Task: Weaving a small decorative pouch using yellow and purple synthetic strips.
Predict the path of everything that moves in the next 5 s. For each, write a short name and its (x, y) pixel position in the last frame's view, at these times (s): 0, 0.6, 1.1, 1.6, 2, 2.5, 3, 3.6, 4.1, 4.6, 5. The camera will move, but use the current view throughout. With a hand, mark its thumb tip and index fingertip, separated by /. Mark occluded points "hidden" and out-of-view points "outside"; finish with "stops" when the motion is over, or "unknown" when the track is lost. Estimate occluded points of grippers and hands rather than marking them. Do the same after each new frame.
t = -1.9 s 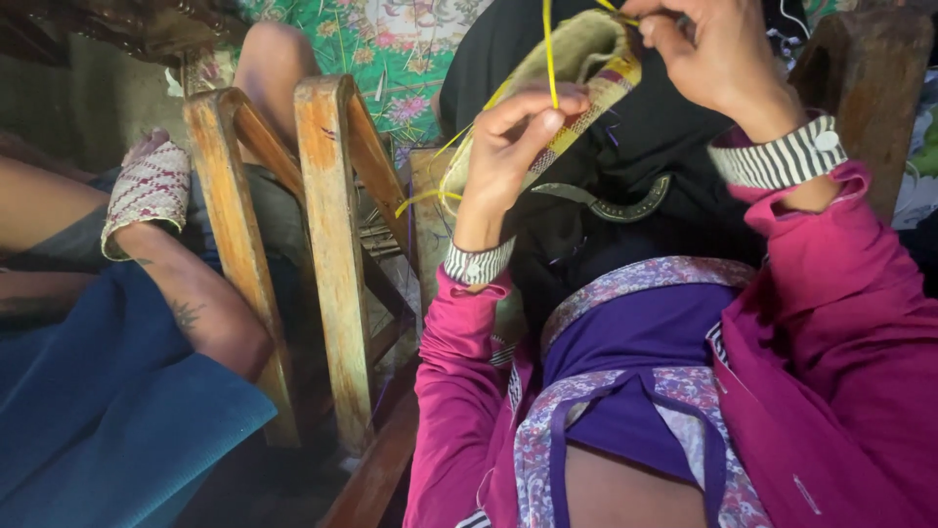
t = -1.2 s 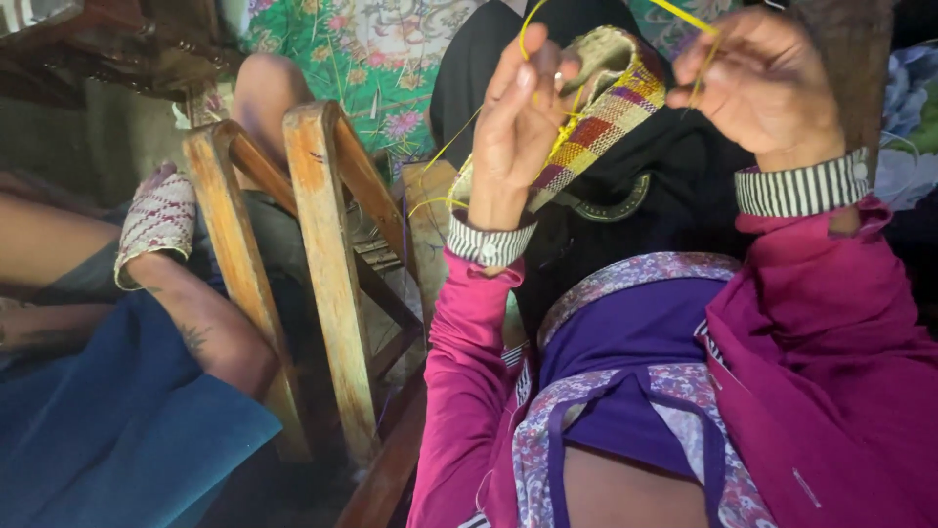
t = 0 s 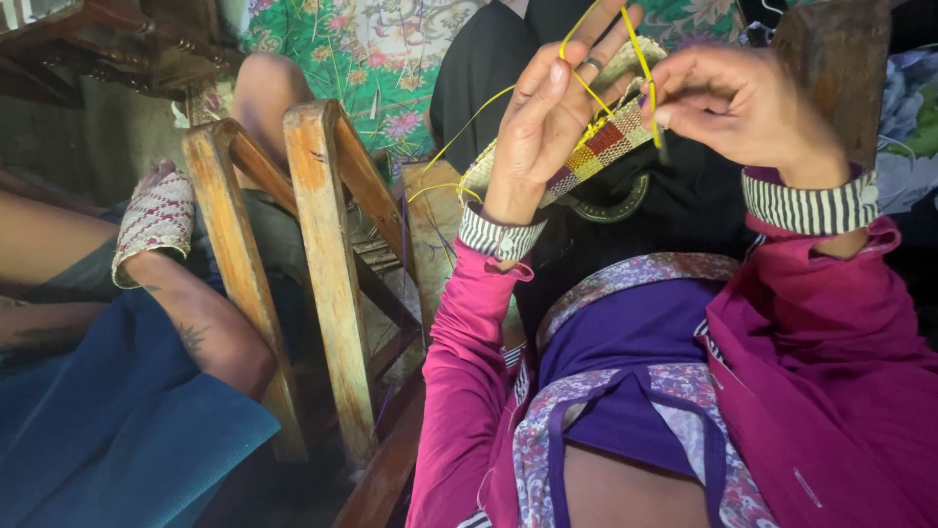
checkered woven pouch: (589, 132) (590, 135) (587, 136) (588, 135) (574, 116) (586, 145) (587, 143) (584, 141) (590, 138) (592, 167) (599, 177)
yellow synthetic strip: (633, 35) (632, 51) (634, 43) (646, 48) (720, 36) (646, 78) (587, 69) (683, 60) (756, 79) (792, 159) (740, 231)
metal needle: (657, 129) hidden hidden hidden hidden hidden (671, 100) (651, 98) (661, 100) (691, 133) (705, 155)
left hand: (566, 66)/(586, 61) (578, 74)/(597, 61) (569, 76)/(589, 69) (573, 79)/(593, 73) (635, 145)/(623, 104) (642, 156)/(640, 143) (651, 155)/(650, 134) (651, 137)/(646, 129) (652, 138)/(650, 127) (667, 178)/(661, 172) (671, 199)/(662, 199)
right hand: (657, 121)/(652, 90) (654, 139)/(637, 108) (647, 94)/(634, 85) (646, 96)/(655, 101) (731, 40)/(736, 38) (721, 40)/(697, 74) (672, 26)/(668, 77) (652, 49)/(645, 78) (669, 66)/(658, 85) (684, 135)/(687, 136) (699, 169)/(702, 161)

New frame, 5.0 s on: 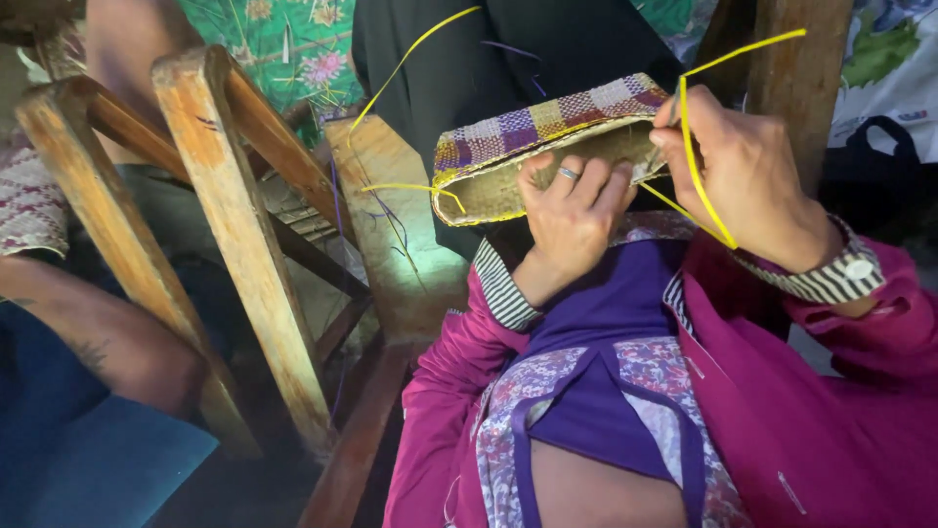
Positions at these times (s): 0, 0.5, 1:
metal needle: (670, 114) (678, 122) (688, 130)
right hand: (662, 131)/(667, 121) (667, 130)/(672, 126) (672, 135)/(681, 135)

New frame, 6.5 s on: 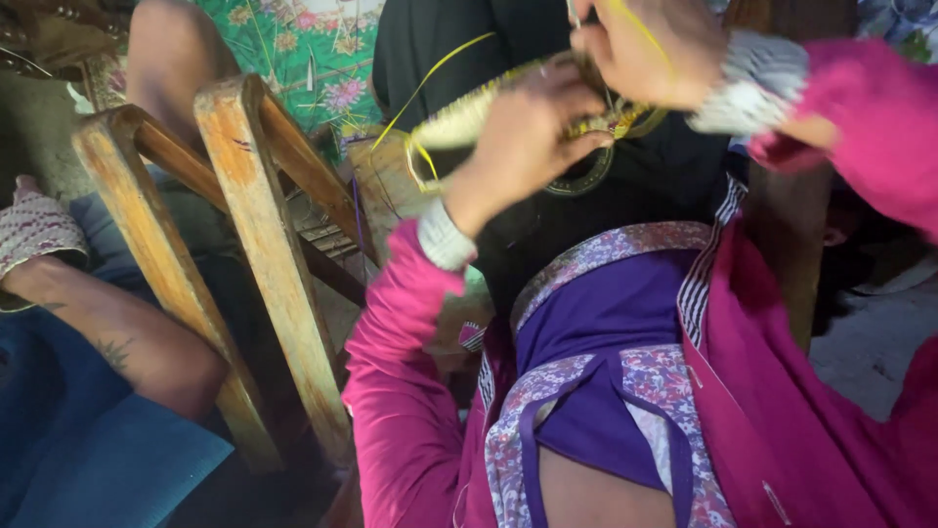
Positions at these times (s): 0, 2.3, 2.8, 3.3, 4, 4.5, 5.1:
checkered woven pouch: (525, 117) (531, 98) (507, 105) (513, 88) (495, 97) (515, 110) (519, 171)
yellow synthetic strip: (642, 32) outside outside outside (542, 160) (682, 177) (598, 238)
metal needle: hidden hidden (562, 28) (556, 146) hidden hidden (650, 284)
left hand: (613, 143)/(596, 119) (558, 50)/(554, 63) (541, 54)/(545, 52) (513, 16)/(511, 15) (501, 12)/(508, 18) (567, 114)/(578, 91) (582, 164)/(589, 142)
right hand: (592, 29)/(588, 21) (545, 4)/(565, 18) (558, 41)/(570, 46) (572, 174)/(575, 185) (558, 229)/(538, 210) (777, 280)/(766, 226) (694, 290)/(677, 299)

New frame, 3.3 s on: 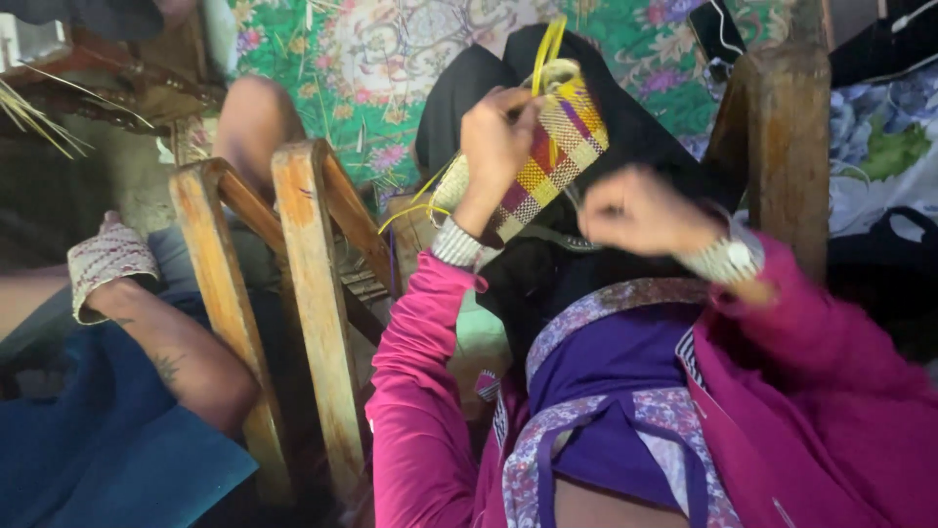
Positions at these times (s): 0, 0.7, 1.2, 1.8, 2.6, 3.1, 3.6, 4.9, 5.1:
checkered woven pouch: (539, 154) (523, 160) (540, 171) (542, 222) (553, 221) (556, 227) (562, 225) (562, 217) (561, 217)
yellow synthetic strip: (548, 44) (561, 210) (680, 228) (608, 276) (719, 302) (734, 319) (753, 333) (724, 259) (707, 239)
metal needle: (575, 202) hidden hidden (652, 317) hidden hidden hidden (705, 185) (699, 176)
left hand: (542, 99)/(540, 98) (531, 96)/(537, 100) (584, 176)/(594, 158) (596, 218)/(602, 199) (619, 212)/(616, 209) (629, 226)/(623, 217) (623, 233)/(627, 231) (641, 219)/(647, 204) (639, 219)/(648, 205)
right hand: (588, 226)/(591, 236) (573, 269)/(556, 252) (767, 320)/(751, 270) (689, 321)/(675, 329) (849, 354)/(813, 387) (872, 401)/(849, 412) (900, 424)/(885, 433) (692, 182)/(693, 184) (694, 171)/(695, 173)

